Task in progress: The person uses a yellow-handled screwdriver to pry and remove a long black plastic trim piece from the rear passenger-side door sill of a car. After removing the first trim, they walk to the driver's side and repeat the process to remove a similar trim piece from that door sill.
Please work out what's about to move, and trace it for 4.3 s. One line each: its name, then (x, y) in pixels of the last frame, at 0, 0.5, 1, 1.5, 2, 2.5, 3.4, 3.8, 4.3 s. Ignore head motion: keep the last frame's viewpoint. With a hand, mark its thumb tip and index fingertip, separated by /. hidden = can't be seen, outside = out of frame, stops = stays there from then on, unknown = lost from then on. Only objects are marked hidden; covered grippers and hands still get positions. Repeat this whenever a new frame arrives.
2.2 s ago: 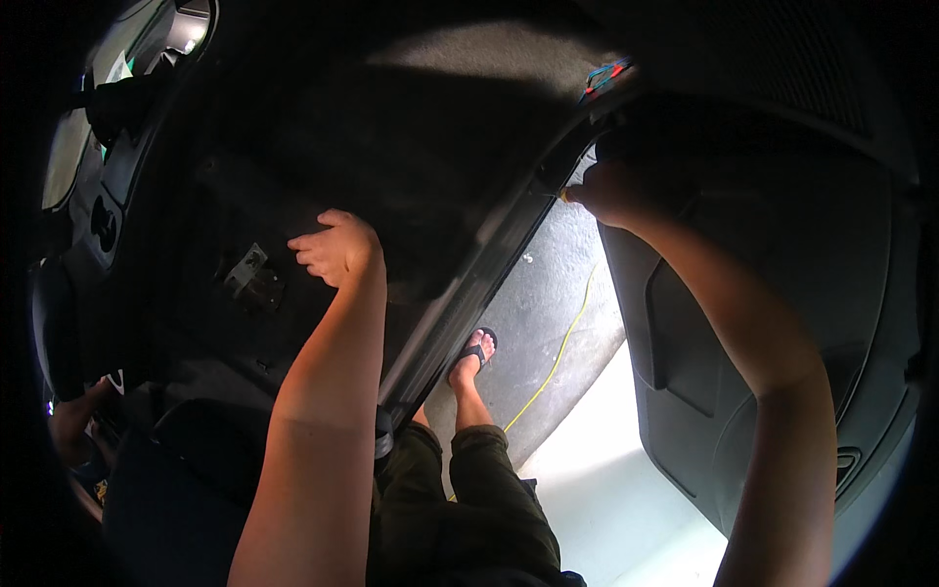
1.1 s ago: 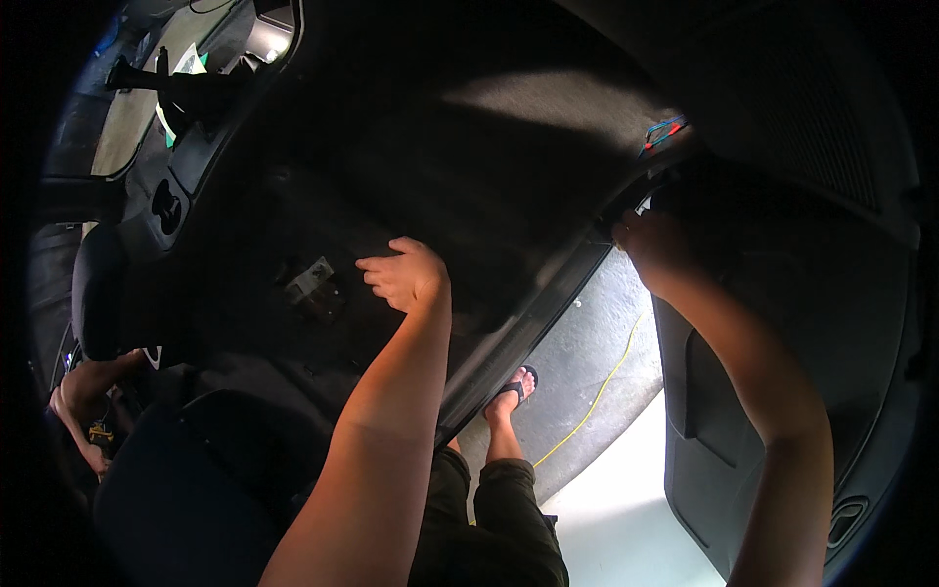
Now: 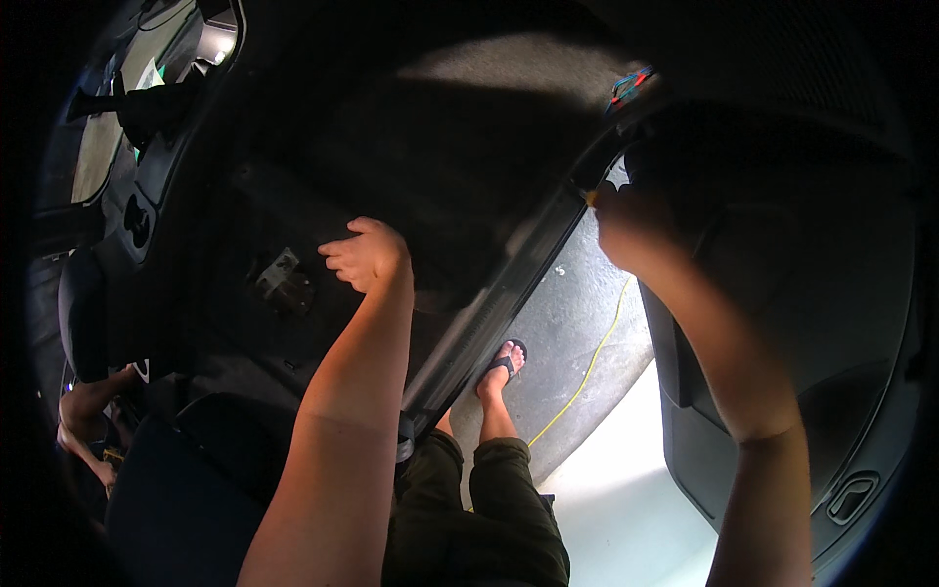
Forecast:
yellow and red screwdriver: (590, 197) (569, 171) (489, 306) (537, 323) (537, 319) stops
left hand: (351, 227)/(322, 253) (349, 226)/(320, 252) (457, 300)/(493, 305) (456, 343)/(434, 334) (451, 356)/(439, 337) stops
right hand: (606, 216)/(608, 208) (566, 195)/(574, 190) (480, 340)/(494, 321) (552, 348)/(546, 318) (551, 341)/(543, 314) (558, 333)/(542, 310) (559, 350)/(545, 320) (561, 342)/(550, 312) (559, 341)/(548, 311)

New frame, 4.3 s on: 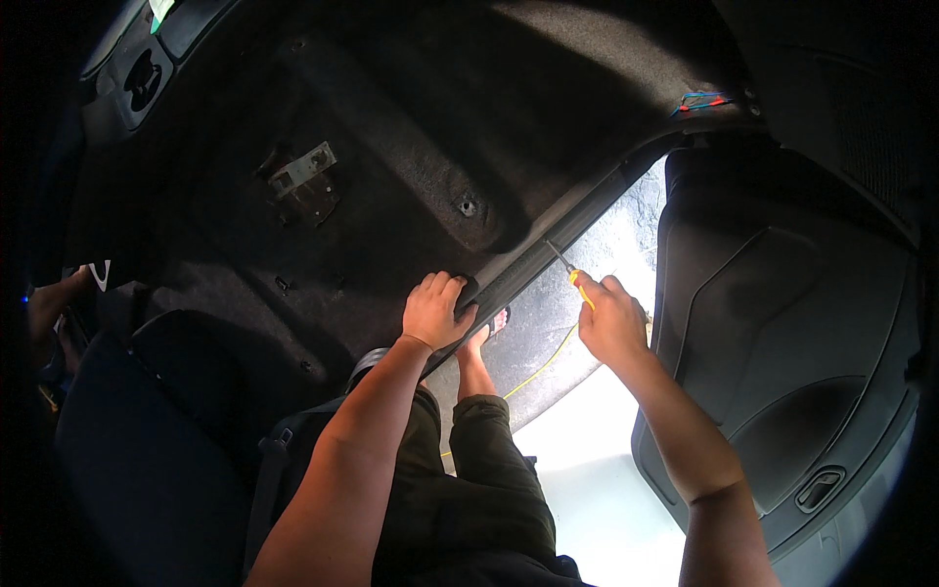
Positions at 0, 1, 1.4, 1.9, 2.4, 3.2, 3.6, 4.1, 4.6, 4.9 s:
yellow and red screwdriver: (575, 276) (574, 276) (582, 263) (570, 253) (575, 261) (578, 257) stops
right hand: (590, 307)/(583, 276) (590, 307)/(582, 276) (588, 264)/(584, 256) (575, 280)/(574, 261) (583, 282)/(590, 273) (594, 271)/(602, 262) (603, 271)/(604, 247) (597, 266)/(607, 264) (592, 269)/(603, 253) (600, 265)/(608, 251)

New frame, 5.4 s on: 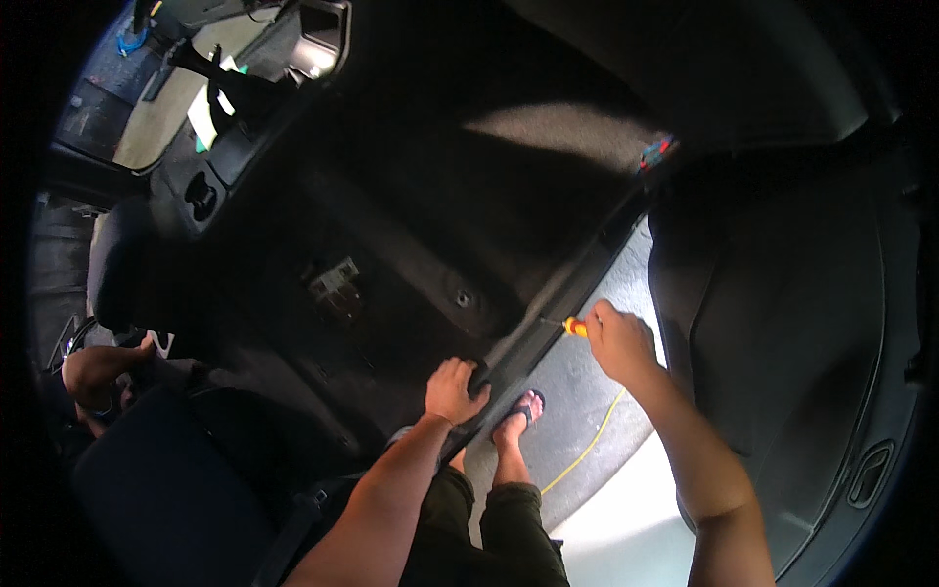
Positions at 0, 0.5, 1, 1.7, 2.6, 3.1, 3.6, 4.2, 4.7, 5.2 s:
yellow and red screwdriver: (574, 326) (570, 325) (566, 341) (569, 334) (531, 393) (512, 399) (511, 401) (507, 405) (504, 406) (510, 392)
left hand: (484, 386)/(473, 367) (487, 384)/(478, 363) (534, 331)/(534, 322) (536, 329)/(530, 322) (502, 397)/(500, 396) (501, 381)/(499, 393) (500, 379)/(500, 395) (501, 376)/(500, 394) (502, 378)/(500, 391) (501, 384)/(509, 387)
right hand: (585, 322)/(596, 315) (584, 335)/(587, 324) (574, 351)/(570, 338) (575, 342)/(579, 336) (546, 399)/(544, 386) (528, 406)/(526, 393) (528, 407)/(525, 394) (524, 412)/(520, 400) (523, 417)/(515, 408) (512, 383)/(509, 385)

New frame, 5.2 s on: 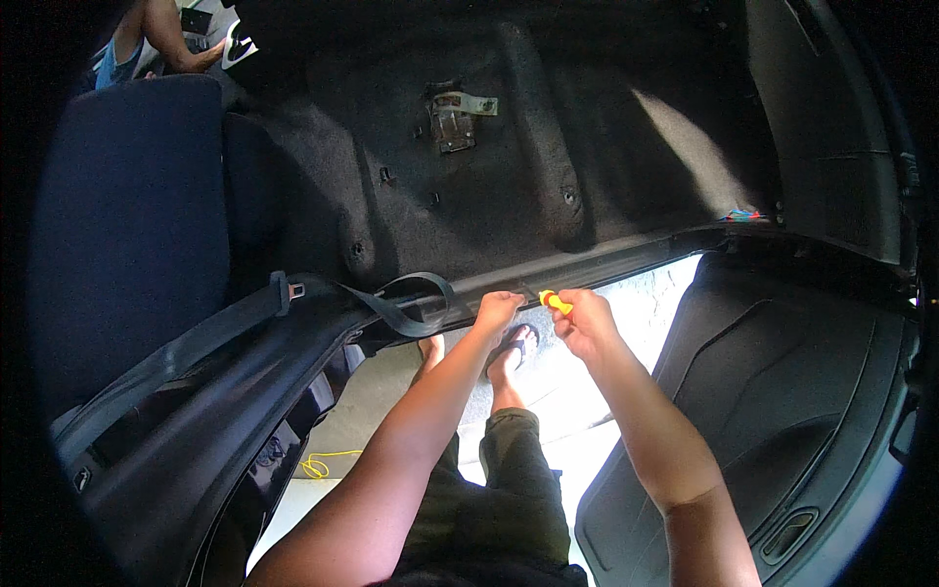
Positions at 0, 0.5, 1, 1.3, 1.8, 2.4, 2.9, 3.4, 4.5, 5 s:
yellow and red screwdriver: (552, 299) (535, 316) (544, 306) (542, 304) (538, 302) (532, 303) (553, 305) (547, 308) (547, 300) (533, 299)
left hand: (523, 295)/(526, 304) (521, 288)/(534, 298) (525, 288)/(537, 297) (524, 289)/(534, 296) (532, 285)/(543, 293) (521, 288)/(533, 292) stops
right hand: (561, 291)/(553, 293) (541, 345)/(539, 323) (541, 298)/(534, 304) (535, 330)/(533, 313) (540, 321)/(541, 317) (537, 321)/(539, 320) (555, 302)/(552, 301) (543, 304)/(544, 301) (547, 309)/(560, 295) (544, 320)/(542, 304)

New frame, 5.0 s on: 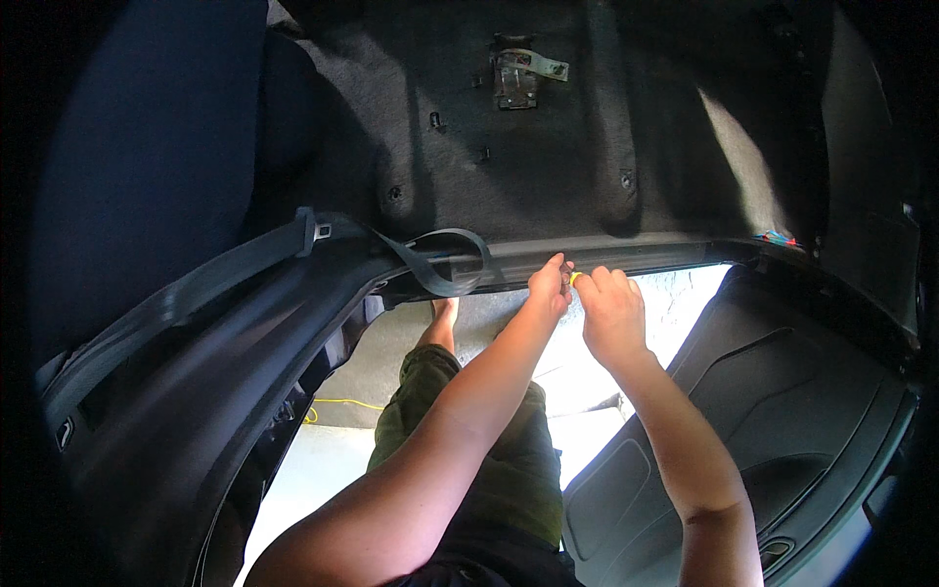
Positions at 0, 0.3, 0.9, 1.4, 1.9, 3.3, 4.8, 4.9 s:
yellow and red screwdriver: (577, 277) (583, 284) (605, 301) (627, 326) (630, 335) (497, 313) (489, 319) (489, 319)
left hand: (557, 252)/(567, 263) (557, 253)/(567, 264) (560, 251)/(561, 257) (555, 255)/(560, 253) (554, 254)/(554, 253) (453, 225)/(452, 233) (476, 290)/(485, 299) (476, 292)/(485, 301)
right hand: (584, 301)/(584, 284) (594, 308)/(596, 287) (611, 321)/(618, 308) (635, 342)/(646, 332) (637, 348)/(648, 341) (510, 319)/(506, 316) (496, 332)/(498, 324) (496, 334)/(497, 326)

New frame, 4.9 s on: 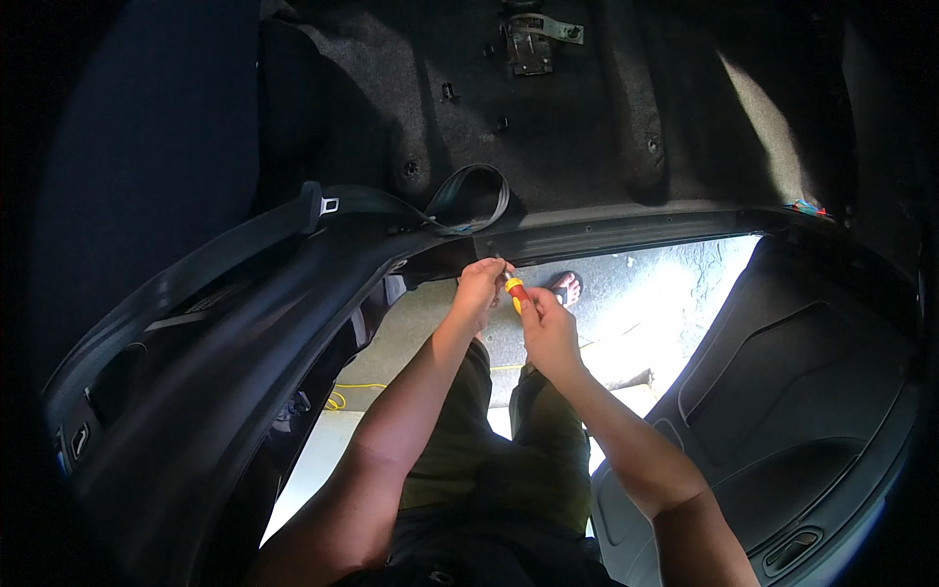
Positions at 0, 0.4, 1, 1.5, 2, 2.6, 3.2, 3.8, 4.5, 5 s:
yellow and red screwdriver: (516, 289) (512, 288) (498, 274) (498, 258) (495, 285) (496, 278) stops
left hand: (502, 262)/(512, 271) (499, 252)/(505, 264) (490, 243)/(499, 254) (493, 243)/(499, 251) (491, 239)/(500, 251) (490, 237)/(497, 247) (490, 233)/(499, 242) (489, 235)/(499, 243) (490, 230)/(502, 241) (490, 237)/(497, 248)
right hand: (524, 304)/(525, 296) (523, 292)/(515, 295) (497, 262)/(485, 270) (505, 252)/(493, 252) (494, 268)/(484, 270) (503, 267)/(484, 281) (503, 268)/(490, 277) (500, 272)/(484, 278) (509, 266)/(496, 269) (486, 283)/(507, 278)

